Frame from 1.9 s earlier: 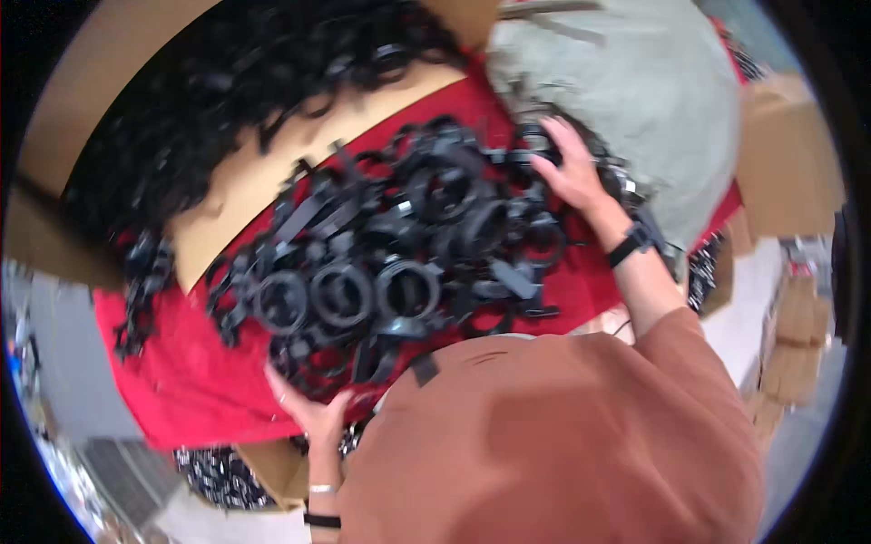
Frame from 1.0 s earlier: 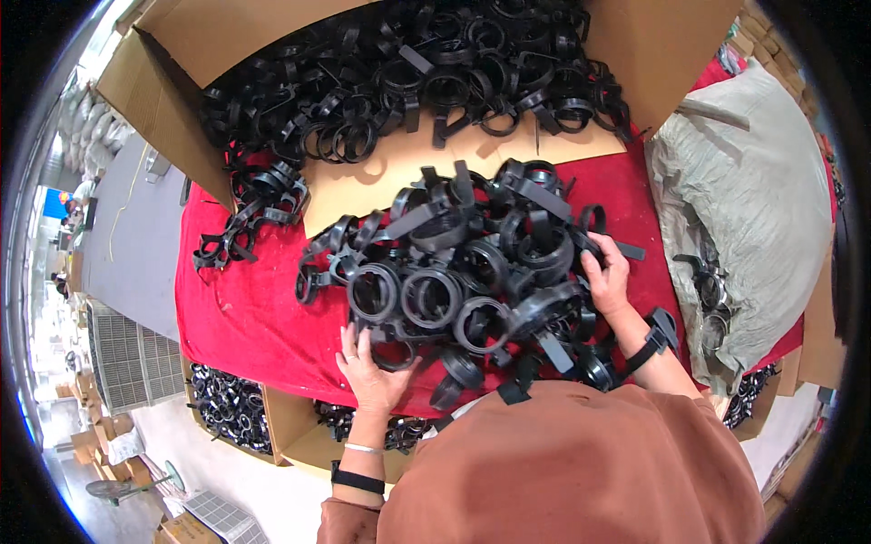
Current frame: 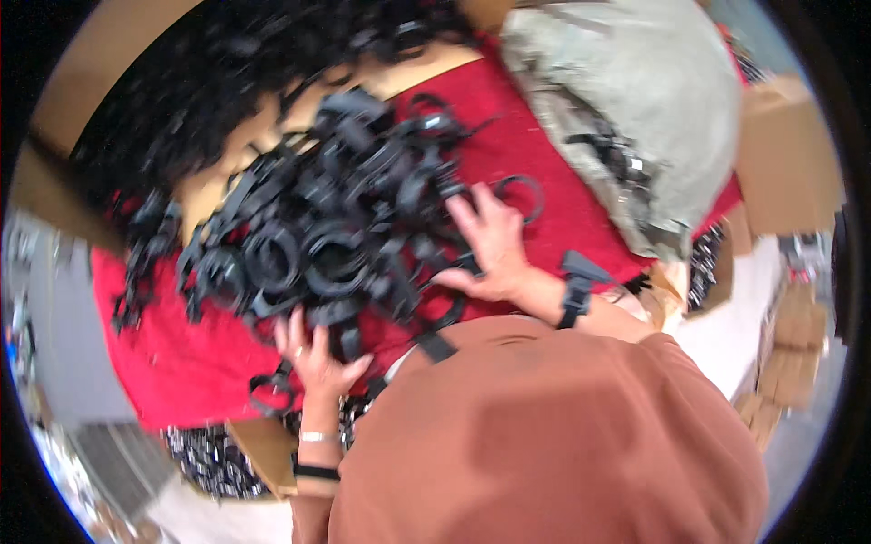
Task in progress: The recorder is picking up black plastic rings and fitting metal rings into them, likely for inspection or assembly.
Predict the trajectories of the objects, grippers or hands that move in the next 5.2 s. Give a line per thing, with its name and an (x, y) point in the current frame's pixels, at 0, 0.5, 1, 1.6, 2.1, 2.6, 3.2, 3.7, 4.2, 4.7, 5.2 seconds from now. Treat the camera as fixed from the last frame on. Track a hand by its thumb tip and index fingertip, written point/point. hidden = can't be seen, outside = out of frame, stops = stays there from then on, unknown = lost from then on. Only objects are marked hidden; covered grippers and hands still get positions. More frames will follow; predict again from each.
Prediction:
pile of black plastic rings: (327, 224) (315, 233) (317, 221) (305, 209) (333, 187) (322, 203) (306, 213) stops
black handled ring with metal band: (603, 144) (603, 144) (603, 144) (603, 144) (596, 147) (530, 133) (469, 158) (364, 305) (376, 322) (422, 326) (455, 312)
black plastic ring with handle: (517, 200) (517, 200) (499, 189) (512, 202) stops
left hand: (377, 357)/(325, 317) (316, 380)/(253, 372) (378, 336)/(283, 325) (323, 357)/(264, 340) (411, 302)/(377, 279) (398, 283)/(372, 271) (435, 310)/(412, 290) (439, 319)/(416, 308) (411, 391)/(401, 392) (352, 368)/(349, 374) (341, 385)/(343, 383)
right hand: (445, 282)/(460, 204) (501, 290)/(515, 209) (430, 293)/(439, 205) (546, 267)/(550, 237) (609, 166)/(620, 155) (541, 156)/(553, 145) (484, 188)/(494, 162) (391, 332)/(381, 308) (392, 334)/(376, 323) (419, 332)/(407, 318) (449, 313)/(441, 302)

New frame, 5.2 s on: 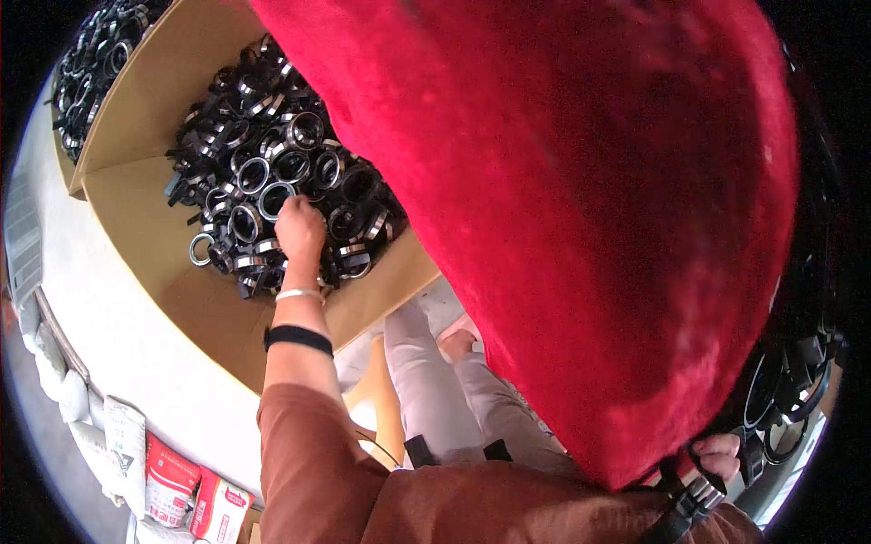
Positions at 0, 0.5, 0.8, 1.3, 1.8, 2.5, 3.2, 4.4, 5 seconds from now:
black handled ring with metal band: (697, 495) (703, 491) (694, 492) (692, 478) hidden (753, 464) (751, 420) (762, 415) (762, 415)
black handled ring with metal band: hidden hidden (354, 185) (337, 407) (547, 472) (707, 475) (670, 455) hidden (700, 451)
left hand: (310, 201)/(312, 201) (362, 189)/(343, 195) (335, 198)/(332, 200) (337, 418)/(332, 402) (563, 491)/(571, 472) (689, 512)/(701, 485) (657, 489)/(657, 483) (711, 472)/(727, 463) (764, 411)/(782, 419)
right hand: (666, 468)/(695, 470) (670, 462)/(694, 458) (674, 466)/(697, 454) (654, 448)/(685, 436) (710, 524)/(725, 505) (727, 456)/(733, 455) (734, 412)/(733, 407) (735, 465)/(741, 465) (742, 456)/(735, 455)

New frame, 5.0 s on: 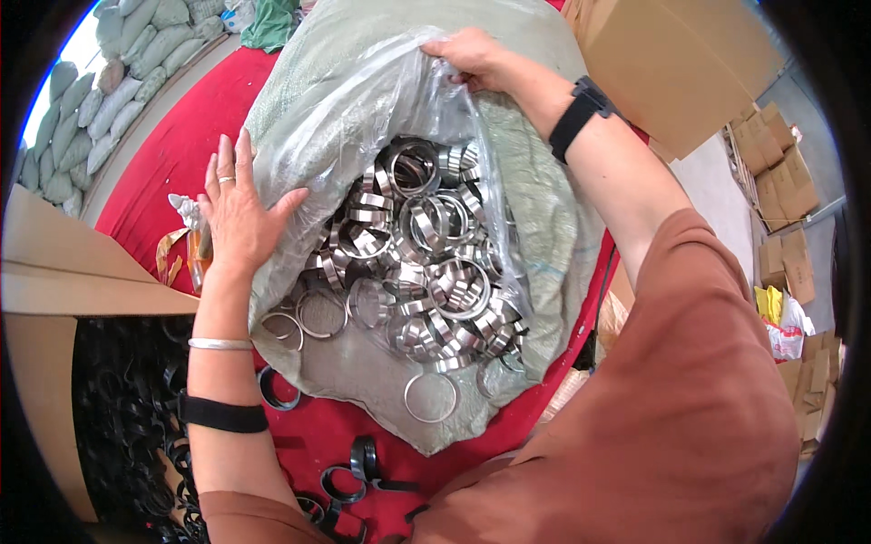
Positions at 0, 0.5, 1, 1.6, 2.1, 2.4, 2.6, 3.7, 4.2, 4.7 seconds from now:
black handled ring with metal band: (279, 388) (279, 388) (279, 388) (279, 388) (279, 388) (279, 388) (279, 388) (279, 388) (224, 398) (364, 509)
black handled ring with metal band: (365, 460) (365, 460) (365, 460) (365, 460) (365, 460) (365, 460) (365, 460) (365, 460) (365, 460) (301, 542)
gray-green woven sack: (422, 177) (415, 185) (347, 224) (389, 186) (395, 175) (389, 203) (395, 224) (444, 255) stops
pile of shiny metal rings: (415, 258) (415, 258) (415, 258) (441, 225) (440, 212) (441, 277) (412, 343) (378, 467) stops
left hand: (281, 186)/(243, 130) (280, 171)/(262, 141) (259, 192)/(199, 174) (422, 507)/(375, 496) (396, 504)/(363, 499) (395, 504)/(368, 499) (391, 509)/(366, 504) (403, 503)/(381, 494) (367, 490)/(351, 488) outside/(291, 542)
right hand: (418, 48)/(431, 65) (452, 63)/(467, 43) (457, 73)/(431, 79) (419, 139)/(449, 96) (459, 144)/(463, 117) (453, 233)/(453, 213) (404, 311)/(414, 303) (226, 368)/(217, 339) (226, 417)/(215, 407) (376, 538)/(347, 532)

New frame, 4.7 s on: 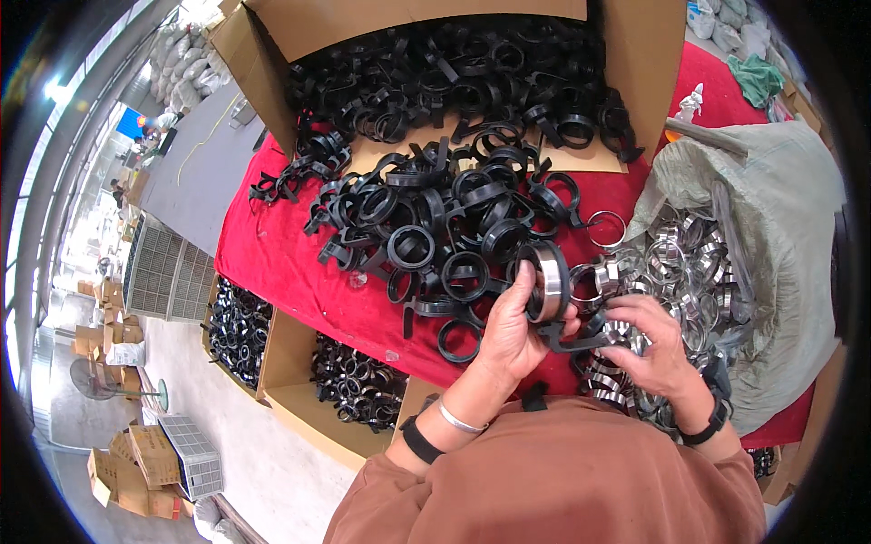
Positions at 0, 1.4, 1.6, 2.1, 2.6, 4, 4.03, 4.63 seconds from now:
black handled ring with metal band: (599, 330) (585, 298) (585, 298) (589, 292) (631, 292) hidden hidden (595, 327)
black handled ring with metal band: (542, 282) (549, 325) (549, 335) (549, 332) (546, 337) (565, 341) stops
shiny metal ring: hidden (576, 281) (576, 281) (576, 281) (576, 281) (582, 293) (583, 294) (573, 301)
left hand: (513, 268)/(548, 271) (541, 348)/(538, 332) (542, 351)/(536, 344) (547, 343)/(532, 343) (538, 368)/(533, 353) (552, 291)/(567, 293) (550, 290)/(564, 293) (547, 301)/(547, 307)
right hand: (607, 349)/(614, 320) (637, 303)/(652, 294) (665, 305)/(673, 289) (581, 303)/(588, 305) (648, 304)/(639, 309) (582, 321)/(578, 317) (588, 318)/(583, 313) (611, 311)/(608, 309)

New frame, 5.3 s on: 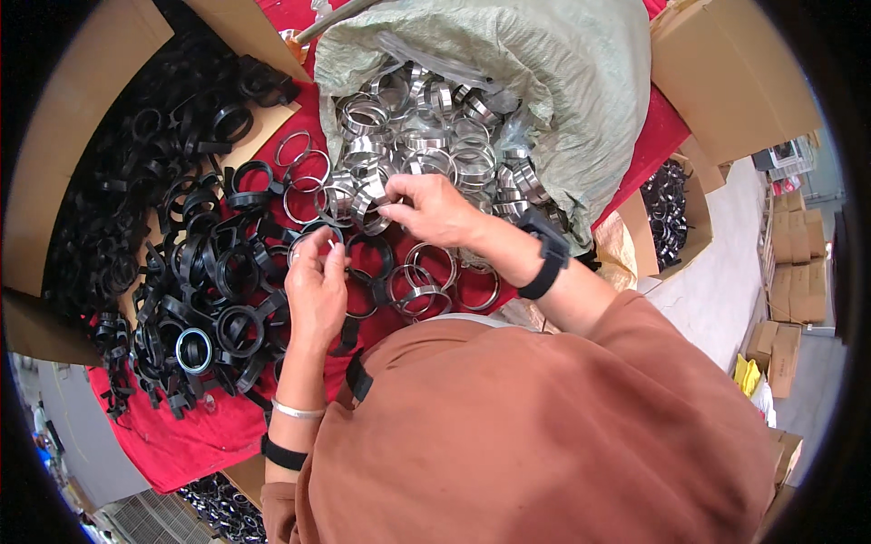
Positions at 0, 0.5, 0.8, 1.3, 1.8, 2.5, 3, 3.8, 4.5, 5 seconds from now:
shiny metal ring: (370, 207) (371, 198) (303, 209) (287, 193) (287, 193) (287, 193) (287, 193) (287, 193) (287, 193) hidden
shiny metal ring: hidden hidden hidden hidden (406, 184) (353, 213) (367, 214) (359, 247) hidden hidden
shiny metal ring: hidden hidden hidden hidden hidden hidden hidden hidden (376, 204) (309, 188)
left hand: (339, 249)/(334, 235) (348, 233)/(347, 220) (311, 240)/(310, 230) (391, 237)/(379, 218) (378, 224)/(373, 216) (339, 223)/(349, 224) (367, 245)/(370, 237) (351, 242)/(357, 235) (363, 217)/(376, 226) (327, 210)/(329, 208)
right hand: (387, 212)/(389, 199) (365, 228)/(373, 227) (398, 231)/(398, 208) (435, 170)/(432, 174) (398, 200)/(413, 181) (428, 184)/(447, 171) (392, 243)/(388, 231) (388, 225)/(389, 226) (392, 223)/(397, 214) (428, 239)/(434, 212)

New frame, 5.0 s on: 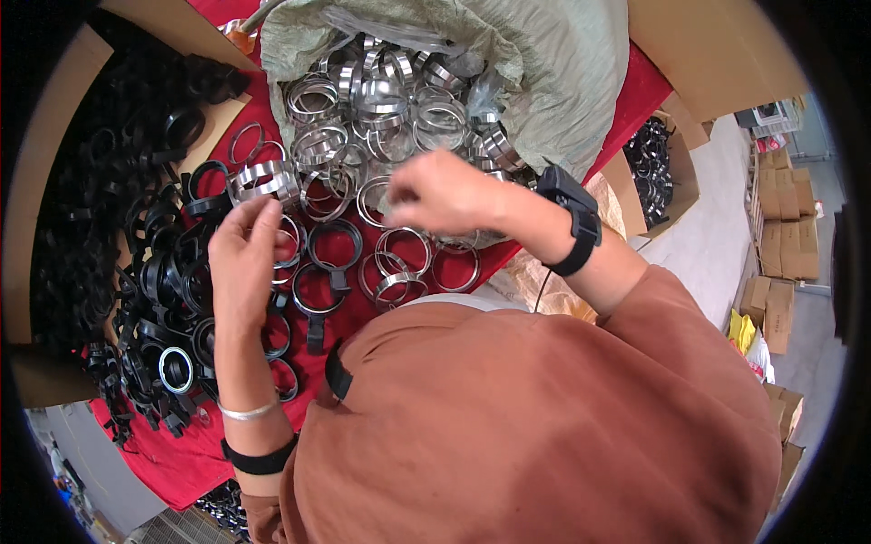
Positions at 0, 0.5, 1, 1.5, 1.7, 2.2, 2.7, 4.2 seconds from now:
shiny metal ring: (261, 184) (238, 204) stops
left hand: (279, 206)/(284, 203) (366, 284)/(369, 254) (349, 261)/(343, 248) (365, 275)/(359, 250) (391, 287)/(386, 264) (379, 289)/(368, 257) (389, 253)/(382, 232) (369, 267)/(364, 253)
right hand: (395, 222)/(400, 192) (397, 205)/(401, 194) (373, 199)/(377, 206) (468, 231)/(467, 205) (479, 273)/(467, 227) (428, 214)/(415, 180) (411, 214)/(411, 196) (349, 130)/(357, 109)

